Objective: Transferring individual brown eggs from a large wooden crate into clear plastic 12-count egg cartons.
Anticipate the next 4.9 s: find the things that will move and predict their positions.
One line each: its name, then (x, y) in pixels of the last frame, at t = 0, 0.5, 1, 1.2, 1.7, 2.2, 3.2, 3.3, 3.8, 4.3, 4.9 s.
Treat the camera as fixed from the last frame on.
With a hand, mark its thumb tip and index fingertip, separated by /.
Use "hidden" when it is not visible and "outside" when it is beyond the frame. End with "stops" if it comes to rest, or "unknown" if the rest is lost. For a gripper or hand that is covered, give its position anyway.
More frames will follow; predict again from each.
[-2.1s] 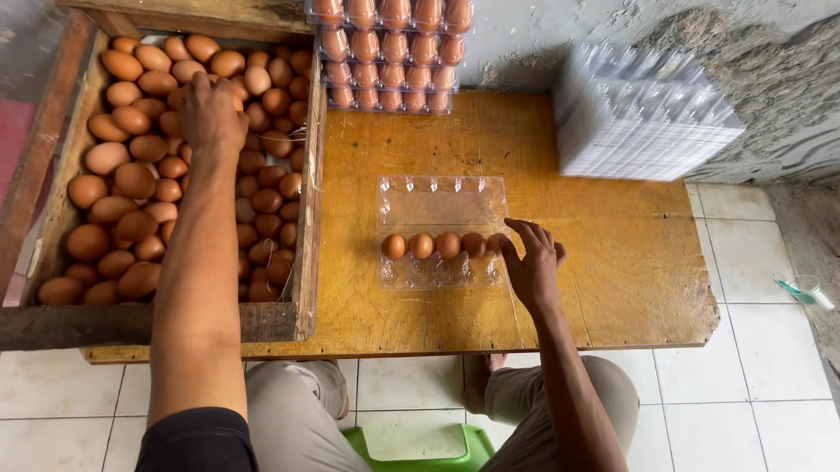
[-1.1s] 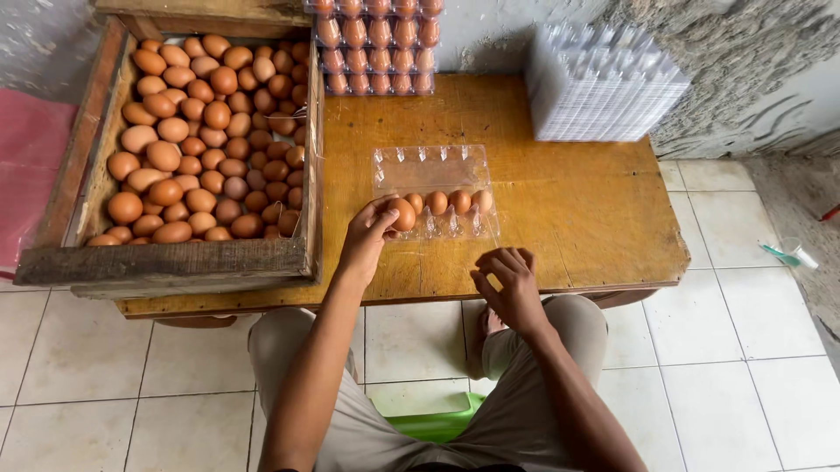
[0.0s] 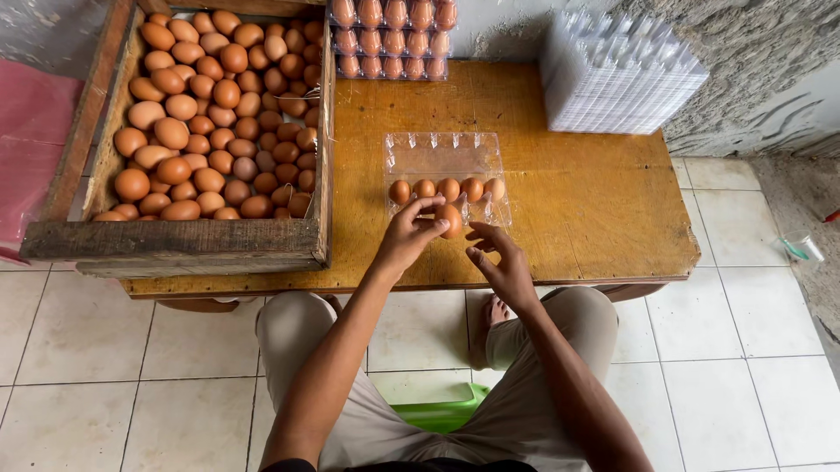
brown egg: (448, 220) (474, 218) (473, 210) (472, 209) (472, 202) (455, 181) (467, 172) (464, 174) (427, 181) (422, 190) (423, 189)
brown egg: (424, 190) (424, 190) (424, 190) (424, 190) (424, 190) (422, 192) (398, 202) (401, 207) stops
left hand: (448, 222)/(443, 197) (463, 231)/(456, 200) (427, 204)/(426, 187) (425, 204)/(425, 188) (417, 198)/(416, 184) (419, 190)/(410, 172) (403, 207)/(399, 186) (406, 212)/(403, 192) (405, 221)/(397, 198) stops
right hand: (467, 249)/(469, 225) (462, 236)/(474, 202) (468, 224)/(478, 197) (469, 223)/(480, 196) (465, 216)/(480, 188) (443, 197)/(460, 165) (456, 184)/(474, 154) (453, 186)/(470, 156) (424, 198)/(425, 164) (424, 204)/(417, 177) (510, 216)/(523, 189)

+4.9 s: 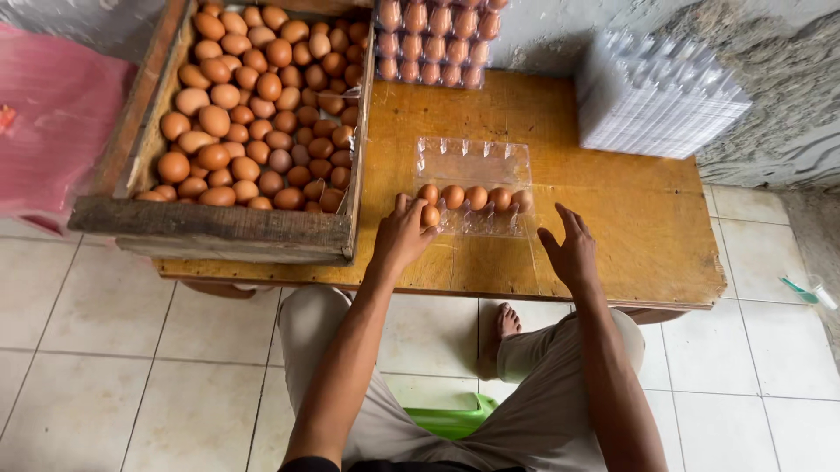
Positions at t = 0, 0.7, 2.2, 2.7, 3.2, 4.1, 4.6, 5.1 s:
brown egg: hidden hidden (470, 201) (467, 203) (461, 207) (450, 221) stops
left hand: (433, 234)/(424, 207) (342, 153)/(337, 128) (464, 191)/(473, 199) (463, 194)/(471, 204) (419, 181)/(425, 182) (425, 229)/(421, 208) (410, 199)/(414, 187) (431, 232)/(425, 209)
right hand: (536, 231)/(552, 205) (525, 223)/(528, 204) (469, 223)/(477, 184) (456, 217)/(469, 190) (457, 218)/(466, 191) (471, 208)/(476, 196) (517, 207)/(533, 190) (518, 207)/(531, 193)

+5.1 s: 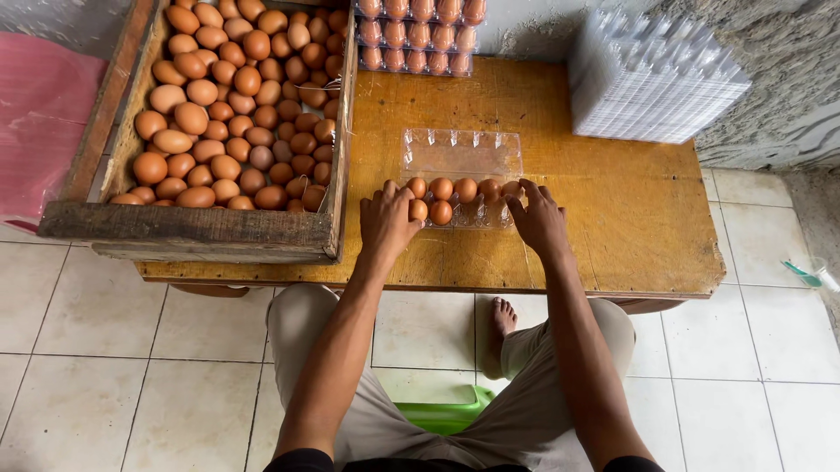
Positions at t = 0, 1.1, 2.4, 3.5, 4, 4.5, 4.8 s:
brown egg: (417, 211) (466, 210) stops
large brown egg: (190, 118) (190, 118) (190, 118) (186, 79) (400, 111) (452, 181) (459, 171)
left hand: (418, 224)/(411, 200) (471, 217)/(469, 195) (362, 136)/(366, 117) (198, 89)/(187, 69) (376, 86)/(403, 107) (457, 172)/(455, 170) (448, 171)/(435, 154)
right hand: (507, 196)/(521, 181) (509, 196)/(522, 181) (511, 204)/(517, 169) (499, 209)/(515, 167) (508, 179)/(526, 151) (445, 202)/(457, 161) (448, 186)/(464, 154)

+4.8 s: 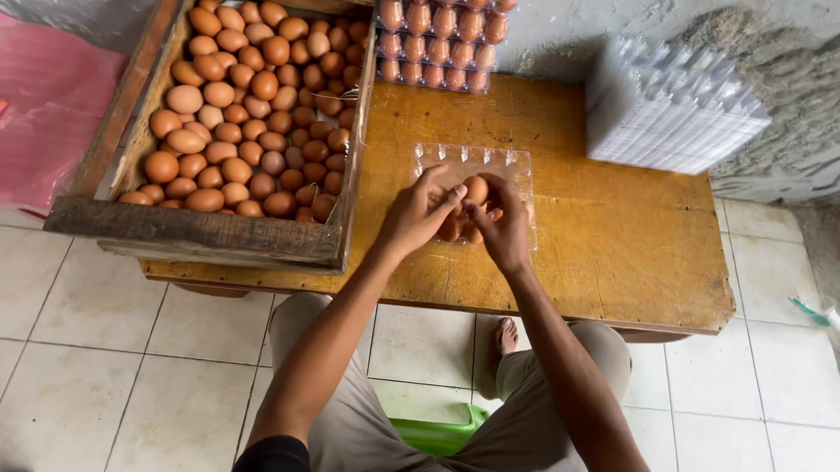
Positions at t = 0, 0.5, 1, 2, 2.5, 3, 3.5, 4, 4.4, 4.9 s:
large brown egg: (474, 190) (327, 135) (299, 165) (284, 157) (298, 158) stops
pale brown egg: (185, 140) (188, 139) (190, 139) (191, 135) (274, 103) (459, 188) (535, 231) (528, 236) stops
left hand: (463, 190)/(451, 171) (188, 133)/(168, 121) (181, 150)/(195, 137) (200, 150)/(199, 124) (283, 114)/(267, 71) (462, 203)/(456, 164) (438, 196)/(436, 179) (443, 197)/(447, 185) stops
right hand: (461, 204)/(479, 173) (327, 157)/(327, 123) (301, 157)/(302, 153) (286, 169)/(287, 146) (323, 130)/(319, 112) (455, 188)/(452, 166) (528, 226)/(541, 223) (518, 241)/(540, 233) stops

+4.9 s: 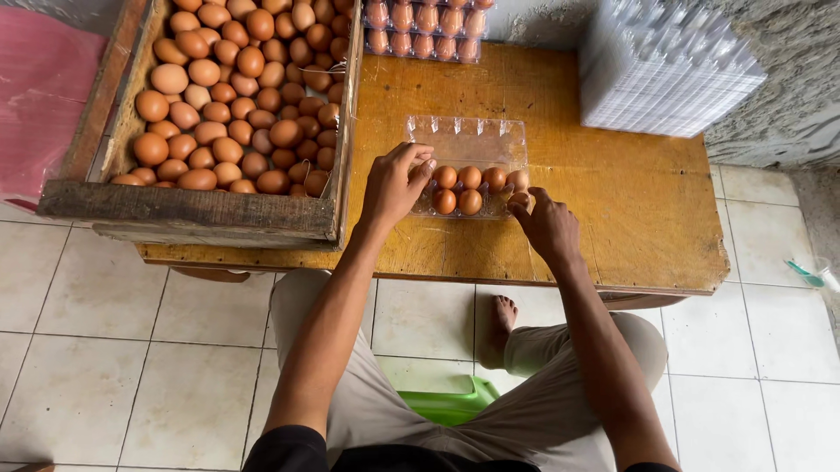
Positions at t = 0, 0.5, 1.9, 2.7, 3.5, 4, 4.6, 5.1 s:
brown egg: (150, 148) (150, 148) (471, 172) (505, 182) (494, 198) (494, 200) stops
left hand: (432, 164)/(434, 150) (311, 127)/(308, 106) (483, 187)/(472, 145) (477, 192)/(473, 154) (463, 182)/(460, 152) (461, 182)/(462, 160) (431, 182)/(404, 156) (415, 176)/(395, 143)
right hand: (512, 206)/(532, 193) (515, 198)/(529, 193) (511, 180)/(513, 157) (497, 185)/(505, 174) (488, 211)/(491, 188) (490, 204)/(491, 189) (534, 205)/(530, 196) (540, 199)/(531, 196)

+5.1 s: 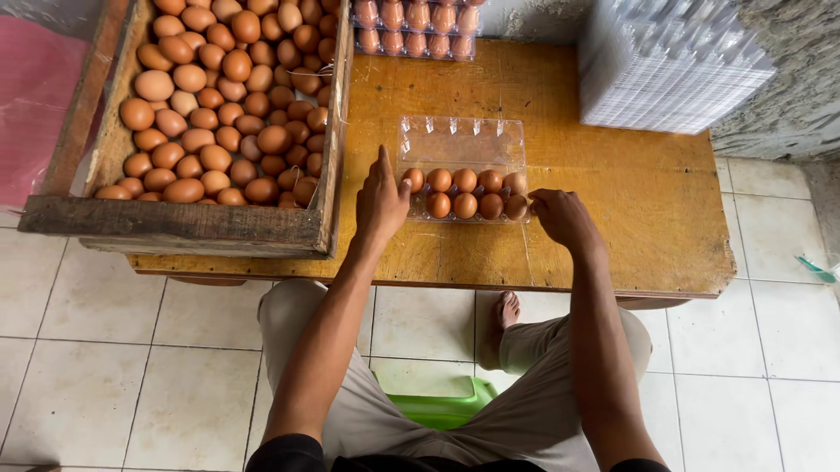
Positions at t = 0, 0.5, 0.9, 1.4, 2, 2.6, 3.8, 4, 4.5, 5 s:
clear plastic egg carton: (462, 170) (462, 170) (462, 170) (462, 170) (462, 170) (462, 170) (462, 170) (460, 168) (464, 183) (462, 188)
brown egg: (238, 66) (238, 66) (238, 66) (232, 53) (312, 11) (453, 175) (410, 202) stops
left hand: (406, 178)/(384, 144) (259, 82)/(259, 65) (224, 61)/(216, 41) (242, 69)/(226, 45) (312, 27)/(307, 14) (448, 183)/(446, 144) (413, 156)/(393, 135) (421, 156)/(395, 138) (388, 137)/(380, 132) (412, 181)/(391, 171)
right hand: (536, 199)/(527, 196) (533, 200)/(524, 200) (529, 195)/(528, 204) (524, 193)/(525, 202) (534, 179)/(535, 170) (461, 194)/(461, 156) (424, 190)/(424, 175) (489, 174)/(491, 158) (568, 154)/(558, 151) (531, 185)/(534, 174)

